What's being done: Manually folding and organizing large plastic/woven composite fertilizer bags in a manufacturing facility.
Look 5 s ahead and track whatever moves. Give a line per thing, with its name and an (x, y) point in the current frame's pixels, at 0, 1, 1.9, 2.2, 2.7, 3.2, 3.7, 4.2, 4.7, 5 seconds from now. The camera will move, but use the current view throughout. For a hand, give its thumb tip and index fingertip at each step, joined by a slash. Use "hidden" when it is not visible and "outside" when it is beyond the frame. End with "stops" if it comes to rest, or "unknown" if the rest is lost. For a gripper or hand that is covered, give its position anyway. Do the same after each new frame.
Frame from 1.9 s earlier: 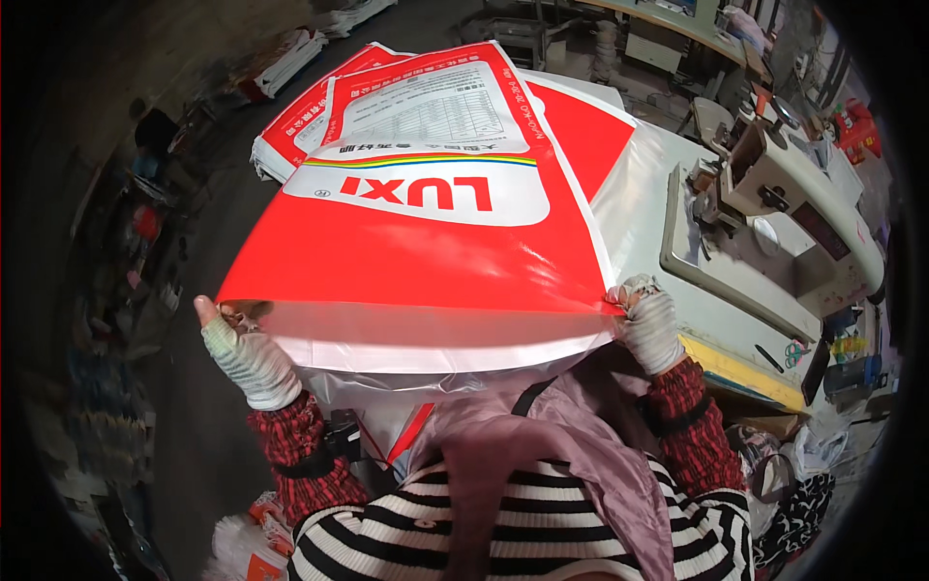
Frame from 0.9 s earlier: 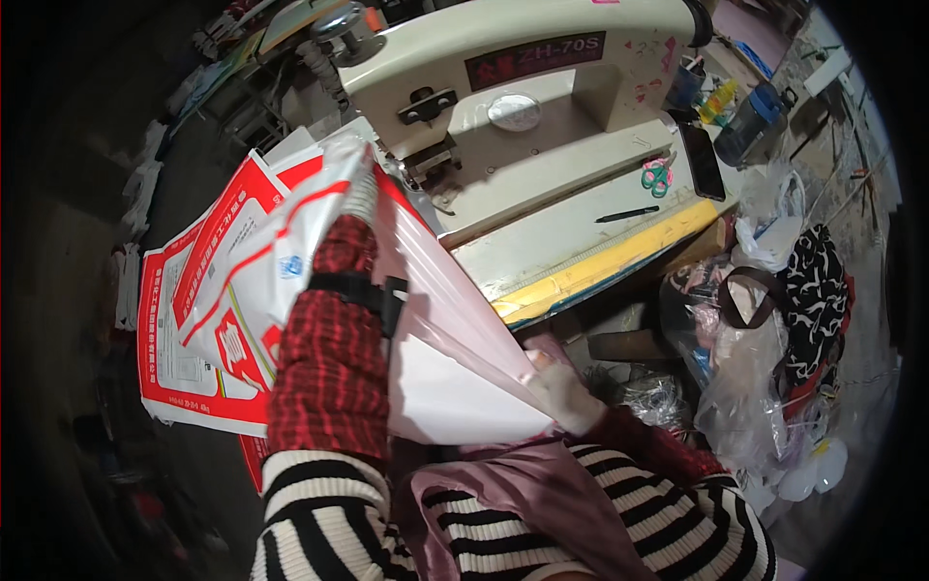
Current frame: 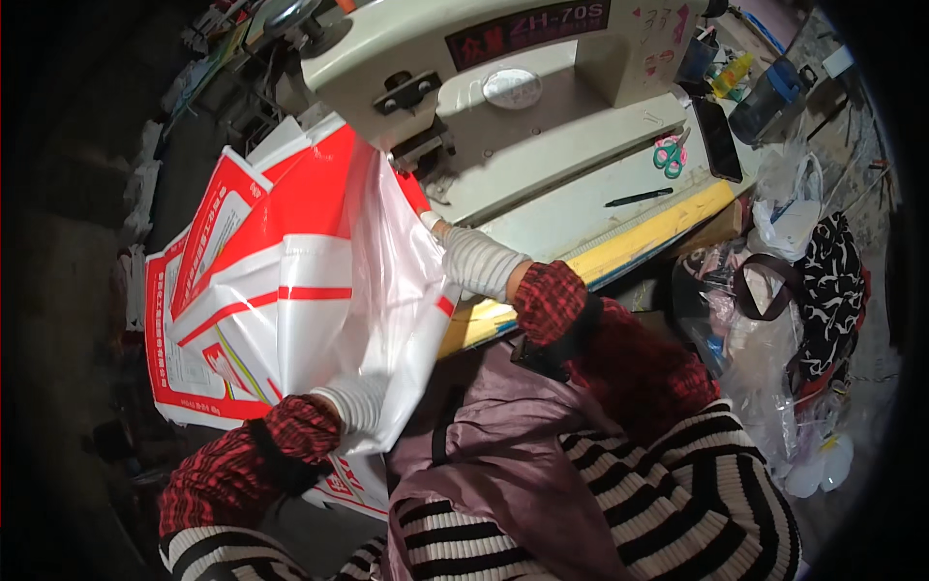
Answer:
red and white LUXI fertilizer bag: (298, 290) (312, 283) (283, 277) (295, 232) (312, 202) (315, 272) (307, 285) (312, 271) (292, 249) (255, 218)
left hand: (391, 405)/(401, 385) (452, 428)/(444, 414) (482, 401)/(478, 388) (392, 373)/(393, 355) (363, 266)/(386, 243) (425, 308)/(435, 332) (426, 351)/(408, 325) (497, 347)/(479, 337) (456, 338)/(456, 323) (427, 281)/(430, 272)
right hand: (432, 248)/(432, 236) (464, 294)/(463, 271) (434, 253)/(433, 221) (439, 232)/(441, 208) (458, 294)/(465, 289) (453, 297)/(459, 246) (459, 376)/(452, 366) (483, 307)/(468, 302) (445, 287)/(457, 285) (428, 249)/(447, 263)

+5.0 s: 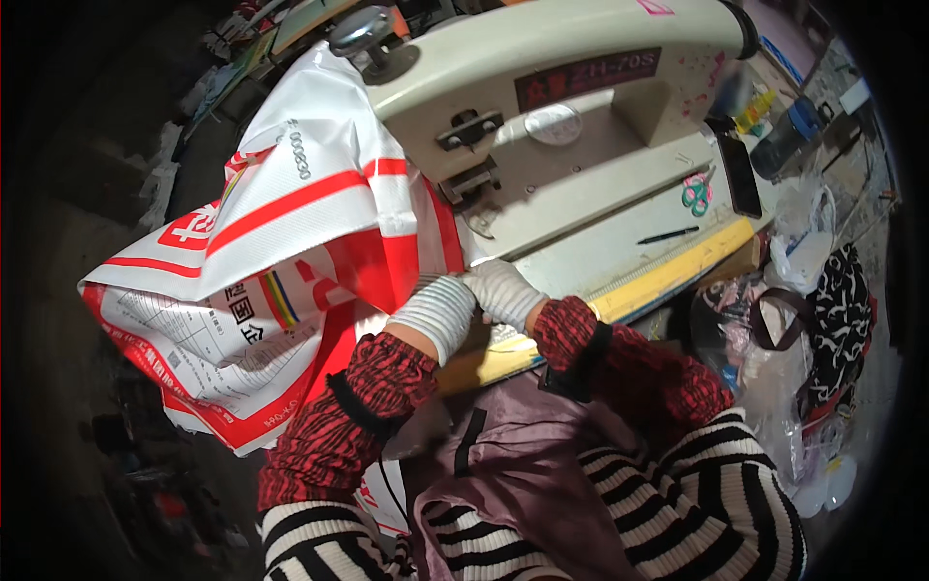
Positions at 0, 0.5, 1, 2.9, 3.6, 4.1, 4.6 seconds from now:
red and white LUXI fertilizer bag: (276, 247) (165, 321) (168, 354) (237, 493) (315, 512) (276, 500) (276, 500)
left hand: (453, 315)/(455, 305) (491, 353)/(494, 329) (157, 266)/(174, 266) (398, 535)/(404, 528) (457, 554)/(450, 558) (307, 475)/(295, 475) (382, 330)/(376, 329)
right hand: (452, 282)/(470, 296) (390, 255)/(392, 241) (355, 308)/(368, 303) (398, 343)/(405, 348) (411, 440)/(417, 430) (427, 433)/(416, 418) (432, 407)/(430, 409)

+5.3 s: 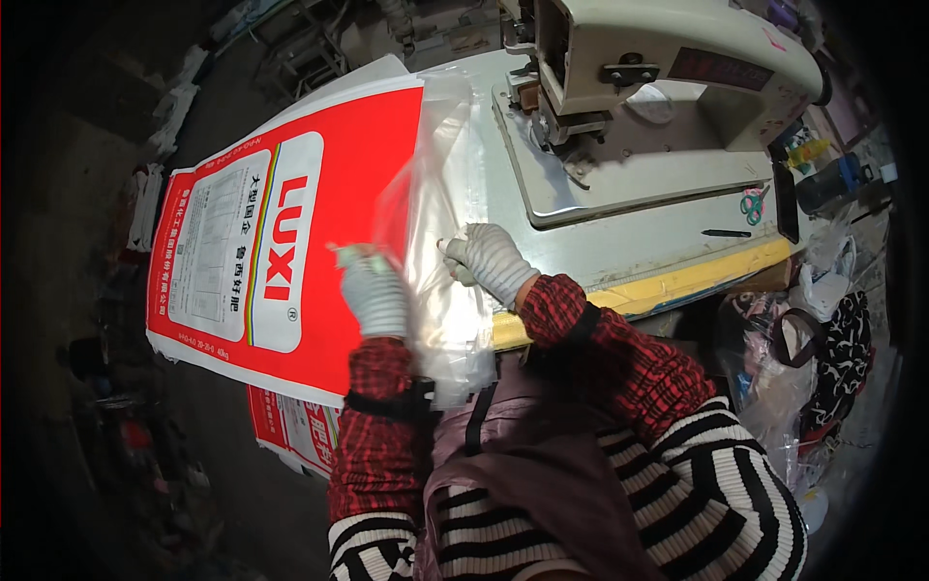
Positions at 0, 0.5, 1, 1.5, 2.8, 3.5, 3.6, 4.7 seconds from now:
red and white LUXI fertilizer bag: (283, 240) (283, 272) (291, 268) (293, 274) (282, 303) (326, 243) (347, 230) (341, 177)
left hand: (376, 249)/(374, 253) (334, 389)/(318, 399) (215, 447)/(221, 440) (257, 502)/(244, 487) (222, 528)/(230, 516) (216, 116)/(224, 113) (293, 86)/(293, 87) (400, 210)/(399, 205)
right hand: (444, 243)/(452, 262) (388, 410)/(388, 397) (504, 150)/(523, 144) (434, 159)/(433, 150) (502, 328)/(476, 320) (530, 401)/(515, 385) (538, 404)/(521, 387) (564, 269)/(558, 264)

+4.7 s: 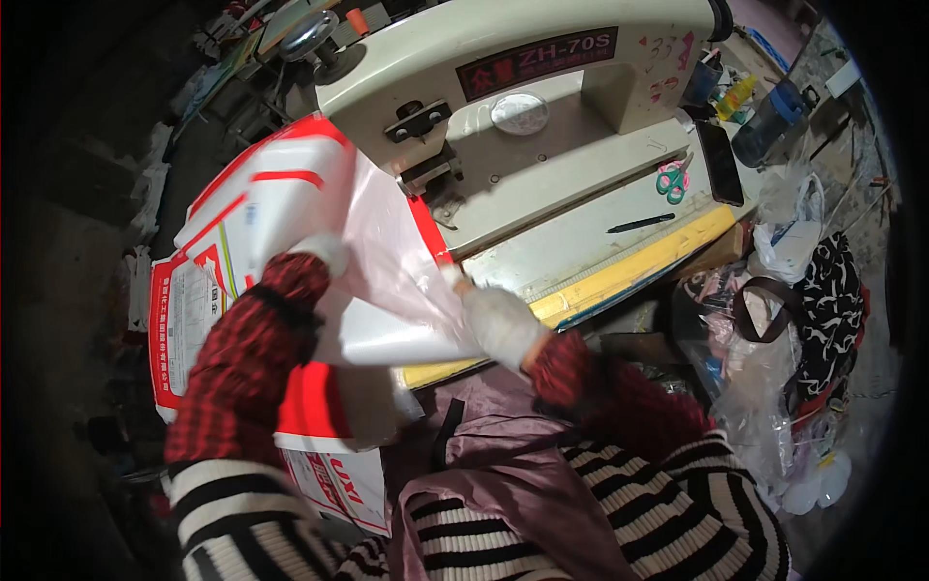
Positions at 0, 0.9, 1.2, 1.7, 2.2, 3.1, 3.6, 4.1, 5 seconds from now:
red and white LUXI fertilizer bag: (298, 240) (300, 285) (285, 254) (283, 245) (309, 218) (296, 266) (289, 275) (289, 293) (293, 282)
left hand: (336, 267)/(336, 262) (425, 407)/(429, 369) (415, 420)/(414, 404) (387, 343)/(375, 334) (404, 350)/(397, 340) (482, 405)/(485, 393) (500, 375)/(497, 366) (419, 340)/(406, 320) (489, 400)/(477, 378)
right hand: (466, 300)/(465, 295) (465, 300)/(462, 278) (456, 297)/(454, 283) (434, 259)/(443, 242) (451, 256)/(458, 226) (466, 317)/(465, 297) (450, 259)/(447, 229) (455, 361)/(449, 359) (462, 333)/(461, 329)

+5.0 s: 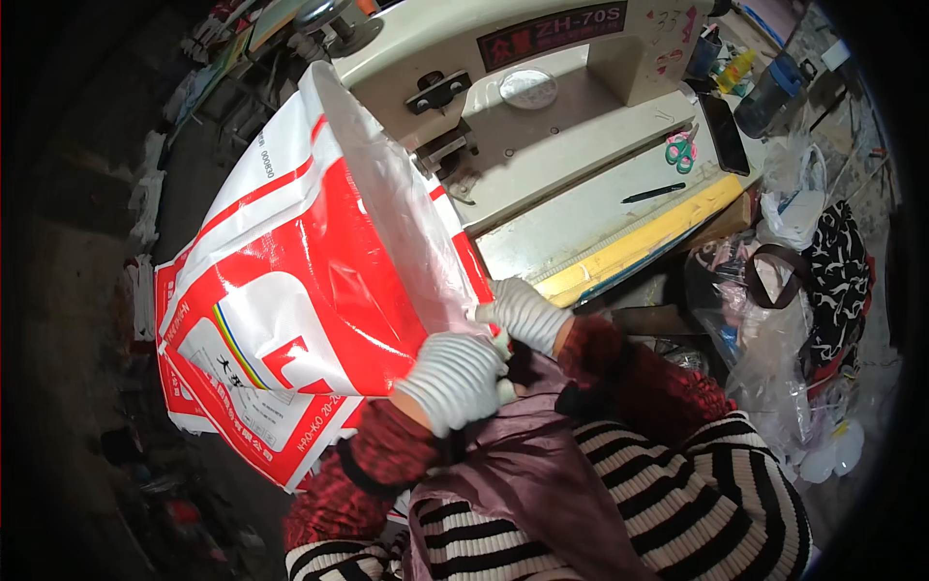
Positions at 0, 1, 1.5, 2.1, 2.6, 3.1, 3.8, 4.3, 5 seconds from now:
red and white LUXI fertilizer bag: (298, 283) (111, 336) (94, 343) (296, 401) (258, 440) (256, 463) (332, 484) (268, 482) (268, 482)
left hand: (511, 383)/(496, 361) (472, 340)/(458, 316) (96, 334)/(90, 330) (275, 496)/(280, 490) (315, 492)/(320, 485) (416, 524)/(417, 521) (461, 525)/(457, 527) (277, 417)/(259, 412) (380, 310)/(359, 302)
right hand: (476, 317)/(474, 313) (340, 257)/(350, 244) (400, 240)/(409, 236) (412, 311)/(414, 310) (457, 306)/(445, 301) (419, 359)/(423, 359) (419, 395)/(424, 391) (440, 434)/(429, 425) (386, 263)/(391, 256)

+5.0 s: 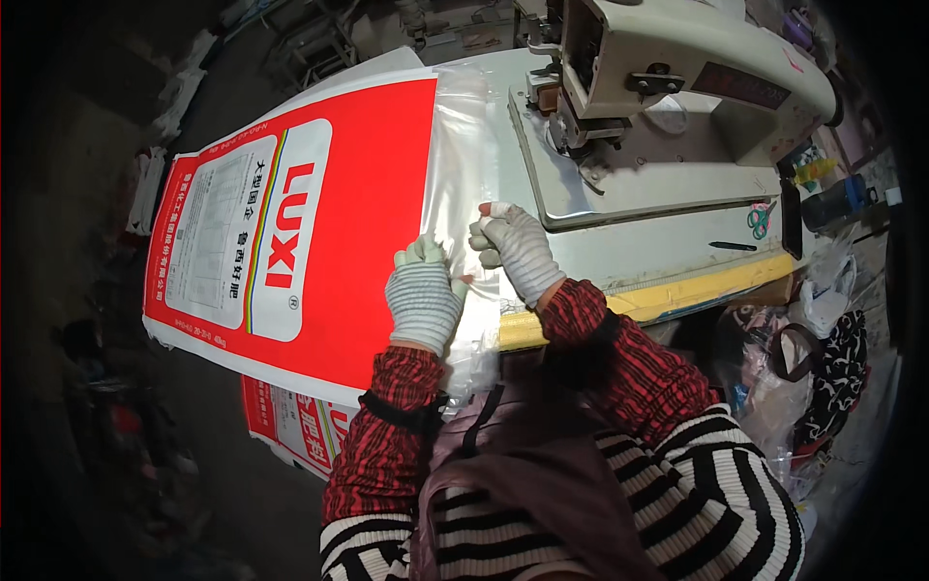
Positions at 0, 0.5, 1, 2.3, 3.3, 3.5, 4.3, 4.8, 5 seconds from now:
red and white LUXI fertilizer bag: (283, 225) (276, 229) (263, 238) (285, 253) (276, 292) (275, 299) (301, 284) (338, 201) (377, 221)
left hand: (452, 269)/(433, 252) (427, 261)/(420, 265) (293, 265)/(294, 279) (221, 497)/(220, 495) (286, 454)/(282, 456) (260, 501)/(255, 496) (89, 444)/(99, 442) (454, 68)/(452, 67) (496, 139)/(496, 137)
right hand: (483, 220)/(483, 215) (444, 250)/(455, 260) (442, 290)/(461, 304) (460, 188)/(446, 181) (487, 333)/(475, 322) (483, 319)/(473, 312) (520, 363)/(510, 359) (560, 372)/(542, 353) (617, 389)/(611, 363)

